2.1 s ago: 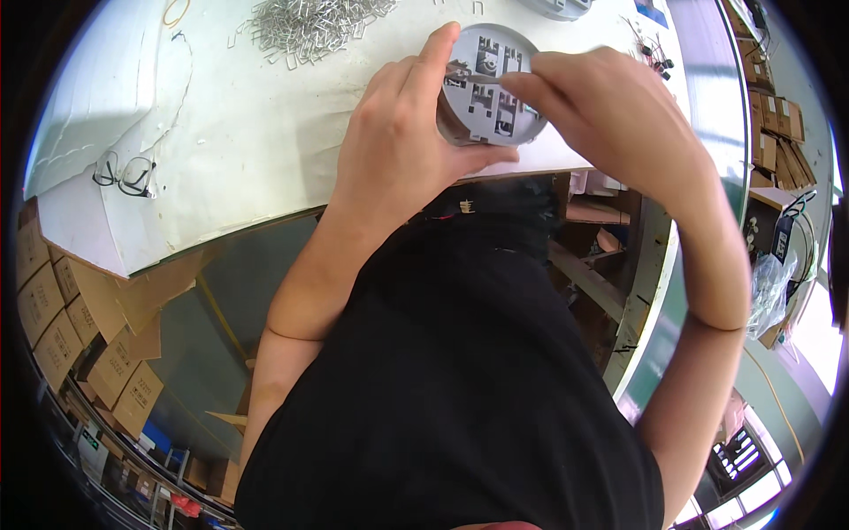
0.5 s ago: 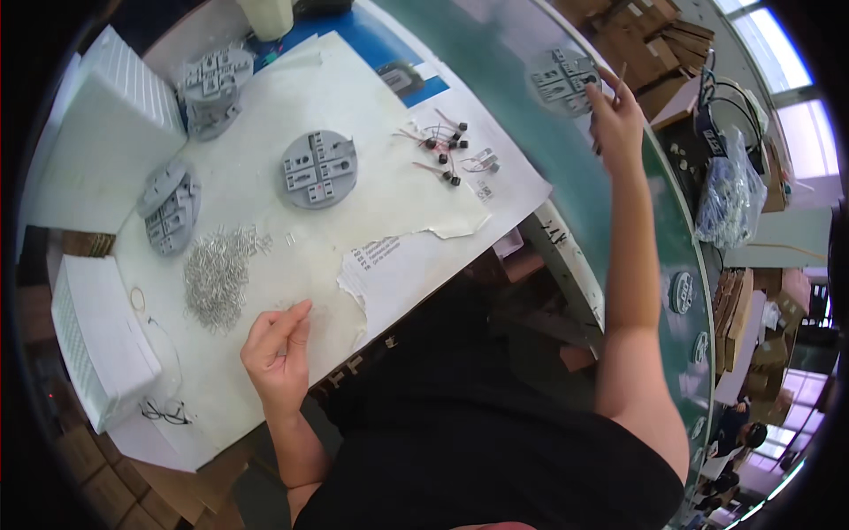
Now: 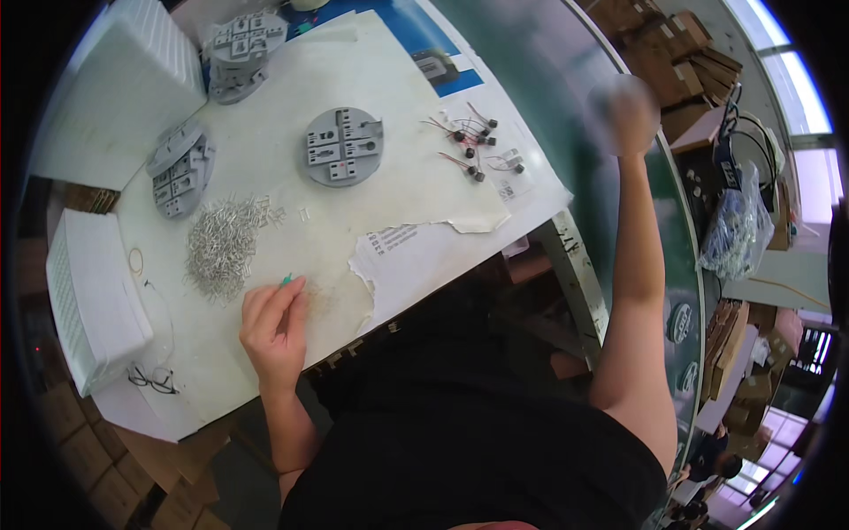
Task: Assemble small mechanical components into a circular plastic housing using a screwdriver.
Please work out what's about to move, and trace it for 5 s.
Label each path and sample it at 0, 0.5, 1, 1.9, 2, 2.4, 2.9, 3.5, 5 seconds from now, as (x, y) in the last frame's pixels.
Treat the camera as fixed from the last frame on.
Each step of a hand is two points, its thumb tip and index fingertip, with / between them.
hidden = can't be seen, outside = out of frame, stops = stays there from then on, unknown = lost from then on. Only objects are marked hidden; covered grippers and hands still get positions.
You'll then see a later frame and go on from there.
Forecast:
round gray plastic housing: (616, 111) (587, 159) stops
round gray plastic housing: (341, 146) (335, 146) (339, 117) (340, 285) (338, 285) (330, 286) (329, 280) (333, 282) (340, 279)
small metal screwdriver: (521, 113) (350, 168) (340, 96) (410, 168) (373, 168) (295, 205) (316, 191) (309, 185) (405, 176)
small green circuit board: (285, 281) (279, 288) (286, 287) (317, 258) (316, 256) (310, 258) (297, 257) (300, 255) (329, 250)
black component with wire leads: hidden hidden hidden (348, 180) (302, 195) stops
left hand: (299, 298)/(295, 282) (299, 302)/(292, 287) (301, 307)/(293, 289) (340, 309)/(327, 264) (338, 307)/(325, 263) (338, 303)/(319, 263) (335, 299)/(307, 260) (335, 301)/(311, 261) (329, 259)/(319, 232)
right hand: (603, 93)/(611, 95) (359, 190)/(358, 165) (332, 153)/(363, 72) (403, 184)/(401, 168) (366, 178)/(362, 163) (315, 194)/(310, 187) (338, 235)/(344, 211) (334, 233)/(338, 201) (387, 211)/(379, 190)

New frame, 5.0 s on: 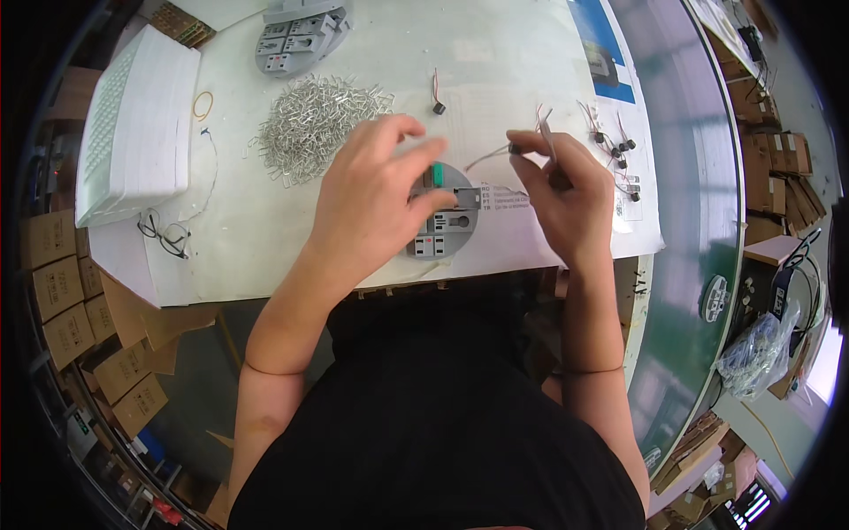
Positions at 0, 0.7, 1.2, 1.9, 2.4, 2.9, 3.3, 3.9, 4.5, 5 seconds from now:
round gray plastic housing: (439, 209) (440, 204) (446, 202) (423, 203) (447, 196) (451, 194) (450, 194) (451, 195) (449, 194) (418, 191)
small metal screwdriver: (549, 143) (490, 220) (509, 238) (538, 187) (442, 207) (442, 204) (441, 204) (434, 200) (439, 203) (432, 212)
small green circuit board: (436, 175) (444, 169) (451, 168) (378, 198) hidden hidden hidden hidden hidden hidden
black component with wire leads: (513, 148) (465, 218) (471, 217) hidden hidden hidden hidden hidden hidden hidden
left hand: (431, 184)/(436, 152) (442, 220)/(431, 214) (448, 224)/(443, 213) (452, 253)/(437, 181) (441, 253)/(411, 158) (444, 253)/(412, 156) (446, 252)/(412, 162) (446, 254)/(415, 165) (444, 252)/(414, 160) (392, 226)/(382, 164)
right hand: (514, 167)/(518, 143) (481, 219)/(473, 208) (534, 198)/(518, 228) (561, 193)/(556, 216) (462, 213)/(492, 224) (465, 211)/(491, 216) (465, 210)/(490, 216) (459, 212)/(483, 215) (469, 214)/(484, 214) (435, 260)/(456, 220)

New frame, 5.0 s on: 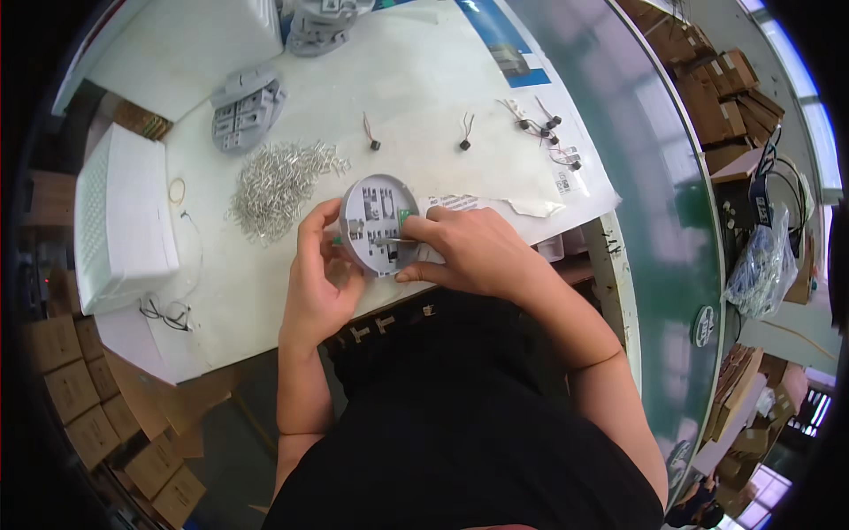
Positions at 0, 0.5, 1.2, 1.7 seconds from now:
round gray plastic housing: (379, 224) (441, 190) (683, 150) (683, 150)
round gray plastic housing: (332, 7) (332, 7) (332, 7) (371, 157)
small metal screwdriver: (398, 240) (404, 117) outside hidden
left hand: (366, 260)/(343, 209) (338, 230)/(343, 205) (348, 252)/(344, 240) (319, 247)/(311, 233)
right hand: (412, 281)/(421, 242) (469, 205)/(486, 158) (397, 27)/outside (413, 173)/(385, 107)

